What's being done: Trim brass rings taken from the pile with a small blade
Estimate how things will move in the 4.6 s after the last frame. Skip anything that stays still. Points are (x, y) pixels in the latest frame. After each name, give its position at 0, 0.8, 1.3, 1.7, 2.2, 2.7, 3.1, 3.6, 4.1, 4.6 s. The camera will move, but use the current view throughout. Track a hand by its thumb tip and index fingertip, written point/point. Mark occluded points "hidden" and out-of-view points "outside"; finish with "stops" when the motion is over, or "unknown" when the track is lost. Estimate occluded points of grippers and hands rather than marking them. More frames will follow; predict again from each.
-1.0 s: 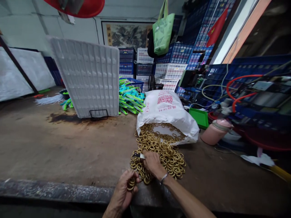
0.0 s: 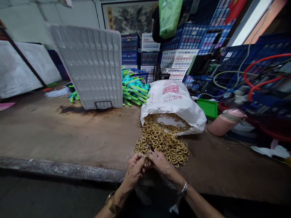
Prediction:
small blade with white-wrapped handle: (154, 153) (152, 160) (151, 153) (139, 146) (142, 146) (163, 146) (166, 156) (170, 167) (169, 171) (170, 173)
brass ring: hidden hidden hidden hidden hidden hidden (158, 163) (160, 171) (161, 174) (162, 174)
left hand: (147, 156)/(146, 160) (144, 157)/(145, 161) (142, 160)/(143, 164) (130, 158)/(133, 162) (132, 158)/(133, 162) (148, 153)/(147, 151) (157, 161)/(154, 167) (160, 170)/(157, 173) (162, 176)/(162, 179) (161, 174)/(160, 181)
right hand: (147, 153)/(148, 160) (152, 160)/(150, 164) (157, 158)/(153, 156) (141, 148)/(141, 144) (146, 149)/(145, 147) (156, 150)/(158, 152) (161, 161)/(160, 162) (162, 168)/(161, 168) (161, 170)/(162, 176) (164, 171)/(163, 177)

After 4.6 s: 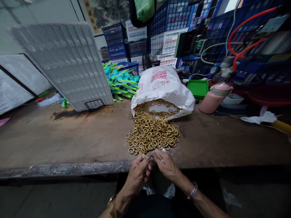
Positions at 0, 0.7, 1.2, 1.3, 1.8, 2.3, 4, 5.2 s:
small blade with white-wrapped handle: (159, 156) (159, 151) (145, 148) (145, 148) (160, 147) hidden hidden (154, 148)
brass ring: (150, 158) (157, 175) hidden hidden hidden hidden hidden hidden
brass ring: hidden hidden hidden hidden (152, 148) hidden (147, 160) (143, 164)
left hand: (147, 158)/(148, 164) (155, 174)/(155, 179) unknown
right hand: (153, 155)/(153, 160) (161, 156)/(157, 155) (150, 149)/(145, 146) (151, 149)/(146, 148) (153, 146)/(153, 149) unknown

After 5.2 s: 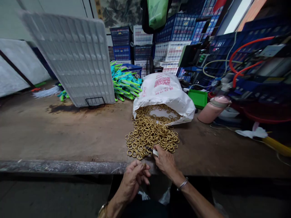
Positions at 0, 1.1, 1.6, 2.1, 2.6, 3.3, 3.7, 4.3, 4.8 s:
small blade with white-wrapped handle: (154, 151) (157, 155) (156, 156) (151, 163) (153, 149) (154, 153) (154, 154) (153, 148) (152, 148)
brass ring: hidden (148, 160) (147, 161) (146, 161) (144, 165) hidden hidden hidden hidden
left hand: (143, 163)/(145, 167) (148, 164)/(151, 167) (146, 161)/(147, 167) (146, 161)/(144, 166) (144, 162)/(147, 168) (143, 154)/(144, 155) (146, 153)/(146, 155) (146, 151)/(146, 153) (143, 150)/(143, 153)
right hand: (157, 153)/(154, 151) (149, 157)/(151, 161) (149, 156)/(150, 162) (156, 169)/(150, 166) (155, 150)/(154, 149) (153, 153)/(149, 152) (148, 152)/(148, 155) (147, 147)/(149, 151) (146, 146)/(147, 151)

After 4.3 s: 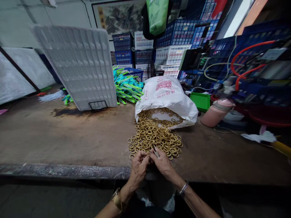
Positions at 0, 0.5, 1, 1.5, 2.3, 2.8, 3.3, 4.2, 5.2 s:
small blade with white-wrapped handle: (156, 152) (155, 153) (150, 159) (154, 153) (153, 156) (148, 159) (138, 150) (147, 152) (151, 158)
brass ring: hidden hidden hidden (150, 157) (146, 158) (144, 159) hidden hidden hidden
brass ring: hidden hidden hidden hidden hidden hidden hidden (138, 156) (143, 163)
left hand: (149, 156)/(148, 158) (146, 155)/(146, 157) (143, 153)/(143, 156) (142, 156)/(143, 159) (145, 157)/(145, 163) (145, 161)/(144, 167) (128, 162)/(131, 165) (135, 161)/(136, 155) (141, 163)/(143, 169)
right hand: (149, 152)/(151, 156) (148, 150)/(149, 156) (152, 163)/(147, 161) (153, 154)/(151, 157) (150, 156)/(146, 158) (155, 163)/(149, 160) (141, 154)/(137, 151) (141, 156)/(142, 158) (144, 158)/(147, 164)

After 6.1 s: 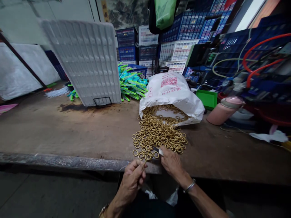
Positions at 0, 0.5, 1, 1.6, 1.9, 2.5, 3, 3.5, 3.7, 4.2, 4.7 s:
small blade with white-wrapped handle: (159, 151) (150, 156) (163, 149) (158, 154) (158, 152) (152, 159) (159, 153) (148, 155) (148, 155) (160, 145) (158, 145)
second handful of brass rings: hidden (132, 173) (143, 170) hidden hidden hidden (138, 168) (128, 163) (132, 165) hidden hidden
left hand: (142, 161)/(143, 166) (135, 158)/(138, 159) (145, 154)/(147, 154) (149, 158)/(151, 160) (149, 156)/(150, 160) (149, 155)/(147, 160) (141, 156)/(141, 162) (130, 153)/(132, 154) (133, 154)/(134, 157) (149, 151)/(150, 150) (151, 149)/(150, 152)
right hand: (164, 157)/(159, 155) (155, 159)/(150, 156) (153, 147)/(155, 152) (150, 152)/(153, 158) (151, 152)/(152, 157) (157, 165)/(151, 162) (163, 158)/(159, 156) (153, 159)/(148, 155) (154, 159)/(150, 154) (154, 149)/(154, 150) (150, 146)/(152, 152)

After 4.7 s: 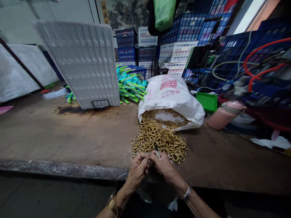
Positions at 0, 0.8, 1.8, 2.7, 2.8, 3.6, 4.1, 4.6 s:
small blade with white-wrapped handle: (157, 153) (150, 161) (148, 161) (153, 159) (153, 158) (149, 163) (153, 158) (135, 162)
second handful of brass rings: hidden hidden (130, 168) hidden hidden hidden hidden (111, 167)
brass ring: hidden hidden hidden (145, 160) (145, 161) (143, 163) (137, 168) hidden
left hand: (150, 158)/(149, 160) (147, 157)/(146, 162) (131, 157)/(134, 157) (144, 163)/(146, 164) (144, 161)/(145, 166) (145, 161)/(144, 166) (136, 165)/(135, 171) (112, 157)/(115, 154)
right hand: (149, 154)/(151, 160) (156, 167)/(149, 163) (152, 164)/(149, 160) (145, 157)/(149, 164) (146, 156)/(150, 163) (156, 170)/(148, 165) (157, 163)/(153, 162) (140, 166)/(136, 158)

